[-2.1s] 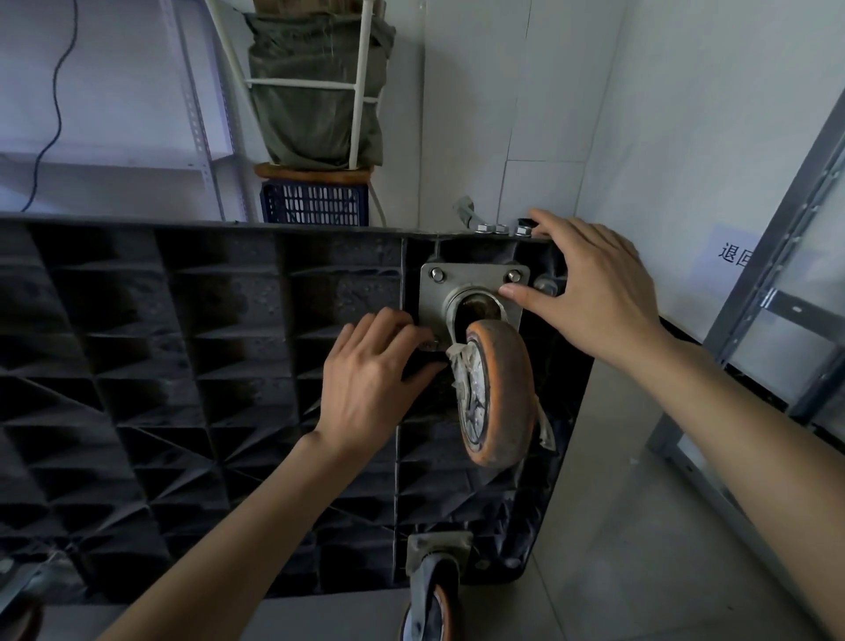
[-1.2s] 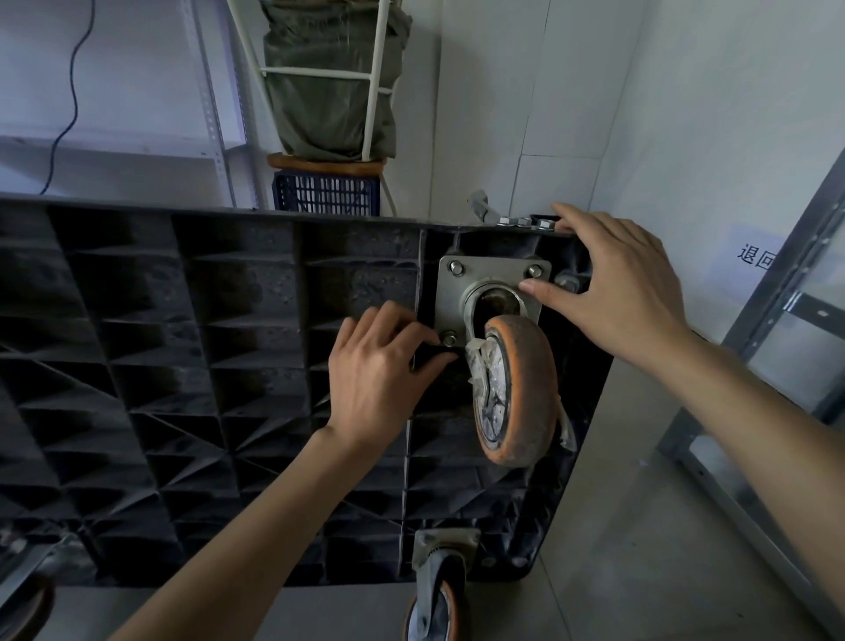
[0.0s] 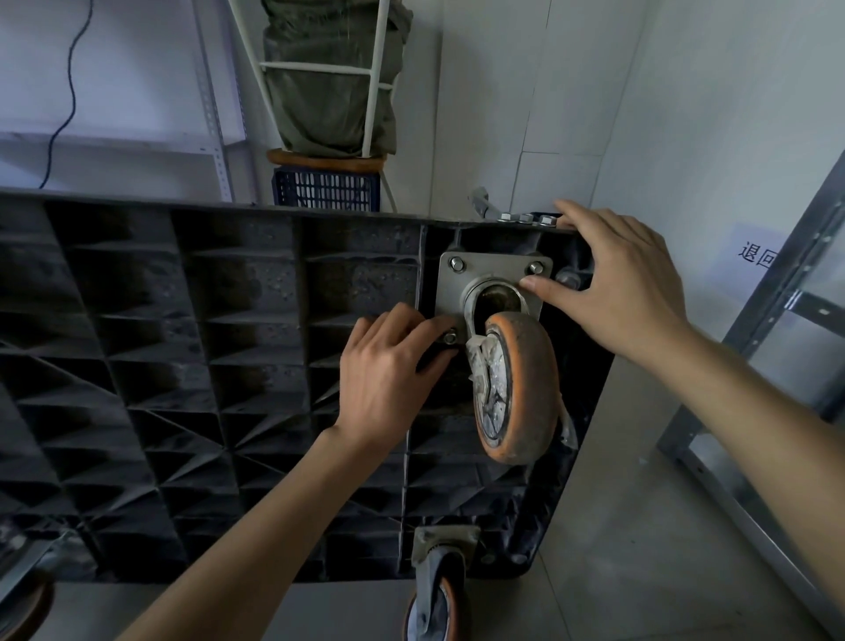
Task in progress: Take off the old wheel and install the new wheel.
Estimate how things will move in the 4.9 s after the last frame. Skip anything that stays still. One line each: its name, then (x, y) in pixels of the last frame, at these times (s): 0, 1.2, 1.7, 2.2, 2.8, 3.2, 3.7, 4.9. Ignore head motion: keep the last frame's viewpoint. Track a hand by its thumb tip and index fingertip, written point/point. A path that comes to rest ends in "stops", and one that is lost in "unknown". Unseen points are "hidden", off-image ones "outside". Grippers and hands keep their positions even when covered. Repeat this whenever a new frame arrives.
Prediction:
left hand: (445, 341)/(442, 321) (455, 343)/(441, 325) (448, 338)/(440, 330) (452, 340)/(433, 339) (444, 342)/(444, 324) (450, 339)/(446, 327) (445, 342)/(449, 326) (453, 339)/(438, 335)

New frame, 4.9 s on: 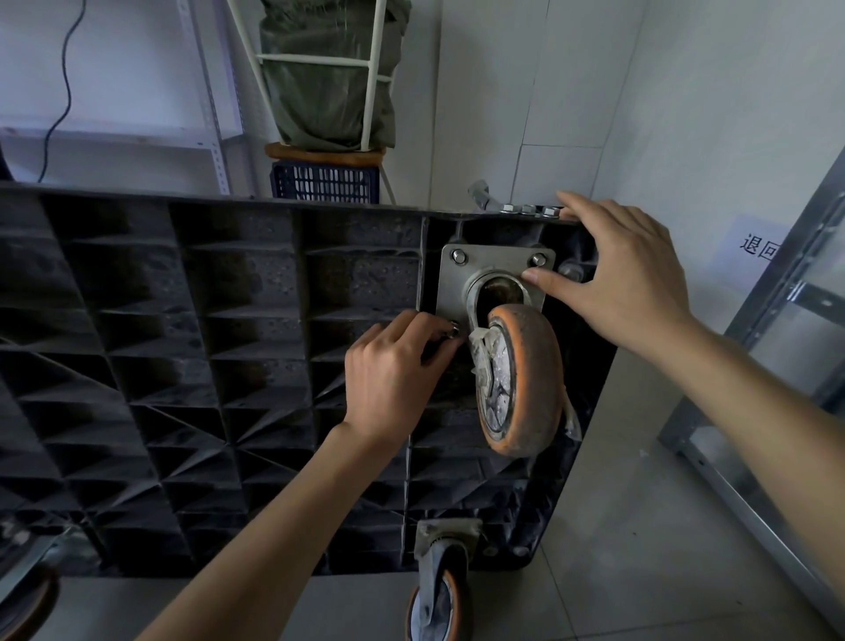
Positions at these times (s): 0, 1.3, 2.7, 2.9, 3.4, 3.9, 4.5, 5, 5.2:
worn orange caster wheel: (515, 362) (515, 363) (508, 369) (510, 369) (513, 368) (515, 363) (514, 361) (520, 378) (538, 404)
small steel hex nut: (454, 328) (451, 331) (476, 208) stops
left hand: (455, 332)/(440, 328) (452, 331)/(444, 323) (490, 214)/(477, 179) (461, 222)/(455, 199) (485, 326)/(481, 287) (490, 322)/(479, 284) (496, 322)/(479, 285) (498, 332)/(489, 295) (510, 364)/(502, 319)
right hand: (527, 271)/(562, 195) (528, 269)/(562, 195) (528, 270)/(563, 192) (529, 270)/(564, 193) (527, 270)/(564, 193) (577, 296)/(612, 239) (541, 337)/(524, 310) (554, 361)/(539, 323) (573, 394)/(558, 349)

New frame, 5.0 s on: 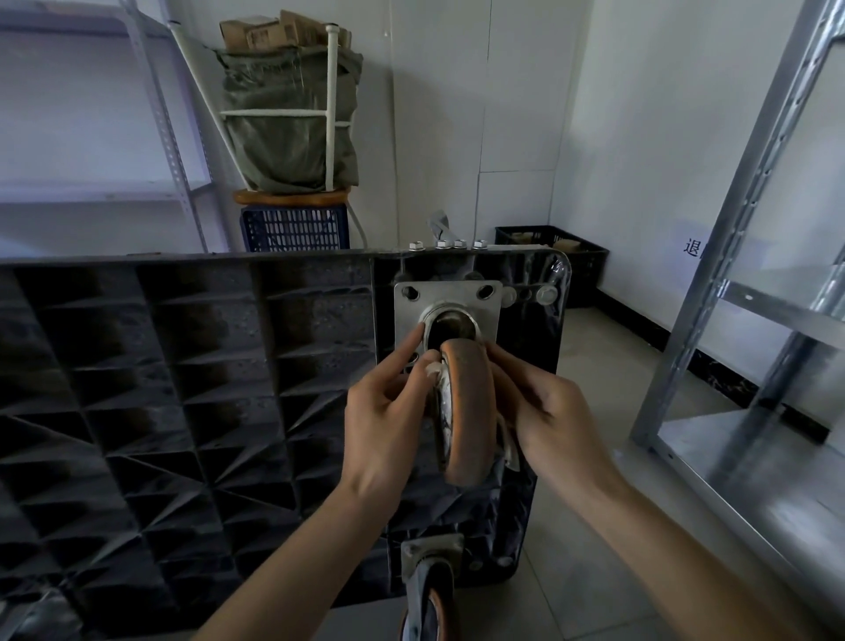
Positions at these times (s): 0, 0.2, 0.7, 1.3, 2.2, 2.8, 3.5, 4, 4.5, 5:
worn orange caster wheel: (462, 393) (481, 415) (633, 512) outside outside outside outside outside outside outside
cream caster wheel: hidden hidden hidden outside outside outside outside outside (654, 638) outside
left hand: (437, 354)/(429, 321) (450, 381)/(442, 342) (586, 461)/(571, 410) outside/(800, 593) outside outside outside outside outside/(649, 595) outside/(652, 594)
right hand: (490, 374)/(476, 342) (507, 402)/(492, 363) (659, 453)/(622, 457) (826, 617)/(827, 624) outside outside outside outside outside outside

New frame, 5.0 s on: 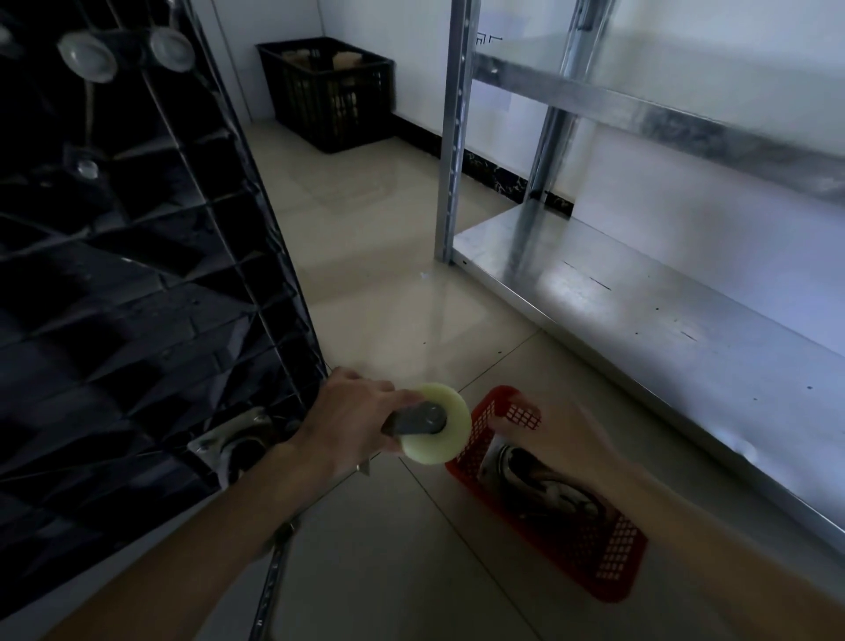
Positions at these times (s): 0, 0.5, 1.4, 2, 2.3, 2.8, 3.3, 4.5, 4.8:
cream caster wheel: (426, 422) (405, 432) (414, 403) (344, 428) (219, 401) outside outside outside outside
left hand: (415, 437)/(427, 382) (390, 440)/(413, 382) (348, 363)/(364, 369) (304, 328)/(297, 327) (219, 338)/(148, 276) outside outside outside outside
right hand: (487, 420)/(504, 408) (394, 432)/(404, 396) (414, 393)/(441, 378) (340, 408)/(344, 382) (224, 369)/(230, 354) outside/(25, 243) outside outside outside

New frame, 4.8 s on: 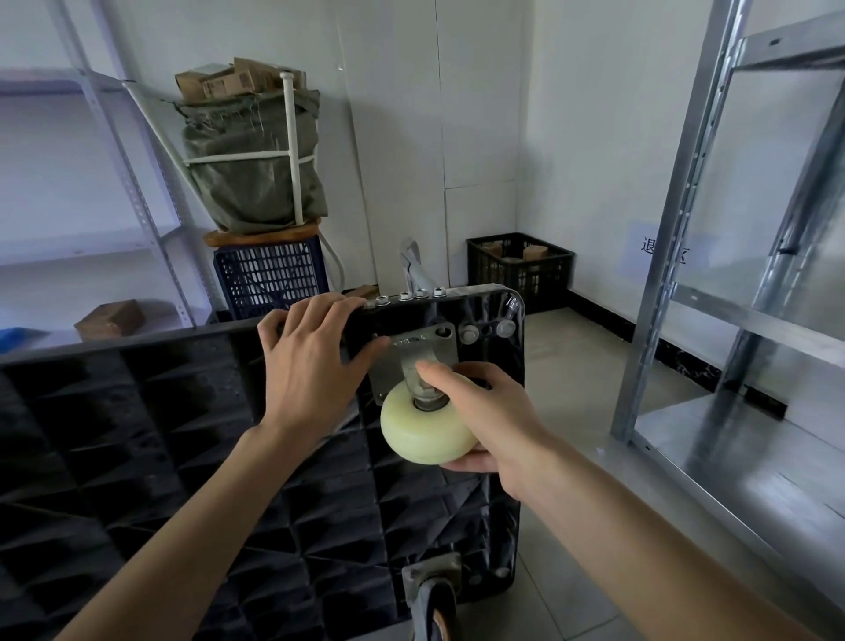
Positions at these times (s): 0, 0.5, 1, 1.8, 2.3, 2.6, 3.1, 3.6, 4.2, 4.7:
small steel hex nut: (440, 292) (440, 292) (440, 292) (440, 292) (440, 292) (440, 292) (440, 292) (447, 329) (441, 330) (440, 329)
left hand: (383, 336)/(358, 303) (382, 329)/(357, 301) (391, 327)/(364, 298) (391, 323)/(366, 299) (407, 320)/(368, 299) (419, 317)/(375, 295) stops
right hand: (416, 359)/(436, 366) (417, 355)/(433, 367) (414, 344)/(432, 364) (432, 348)/(465, 273) (427, 350)/(463, 290) (427, 350)/(462, 289) (441, 287)/(431, 276) (452, 332)/(454, 316) (443, 335)/(448, 322) (447, 345)/(458, 331)

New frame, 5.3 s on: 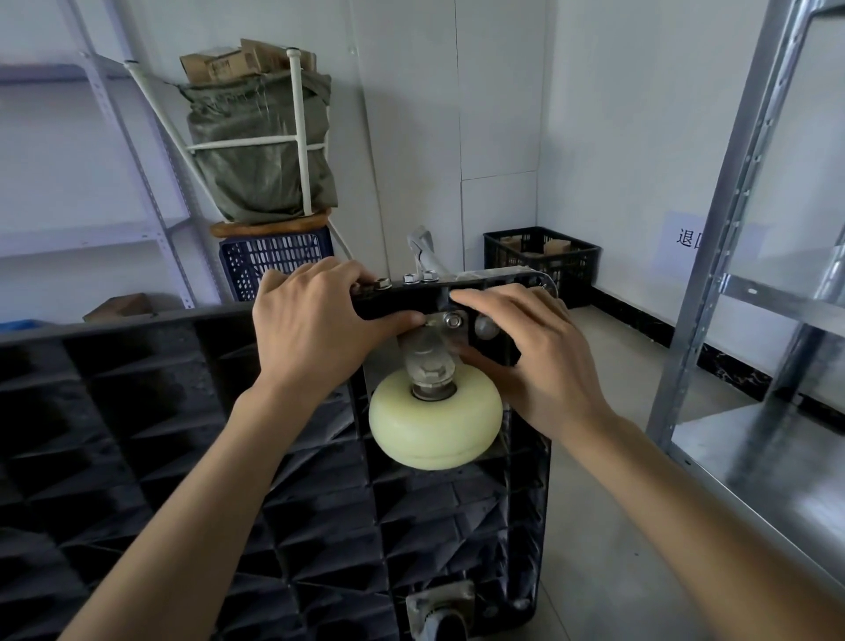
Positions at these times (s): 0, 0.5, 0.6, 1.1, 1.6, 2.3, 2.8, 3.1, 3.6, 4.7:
cream caster wheel: (434, 400) (433, 400) (433, 399) (435, 399) (433, 399) (437, 399) (434, 399) (433, 397) (434, 400) (435, 362)
left hand: (427, 304)/(373, 279) (429, 305)/(374, 278) (429, 305)/(375, 279) (429, 305)/(373, 281) (428, 304)/(375, 279) (428, 305)/(373, 280) (428, 306)/(373, 280) (429, 305)/(373, 280) (430, 306)/(374, 282) (414, 630)/(389, 555)
right hand: (458, 342)/(464, 308) (450, 321)/(468, 315) (448, 328)/(462, 311) (457, 325)/(456, 310) (454, 323)/(462, 311) (449, 319)/(463, 314) (459, 319)/(457, 316) (455, 323)/(456, 310) (454, 320)/(460, 318) (497, 612)/(491, 555)

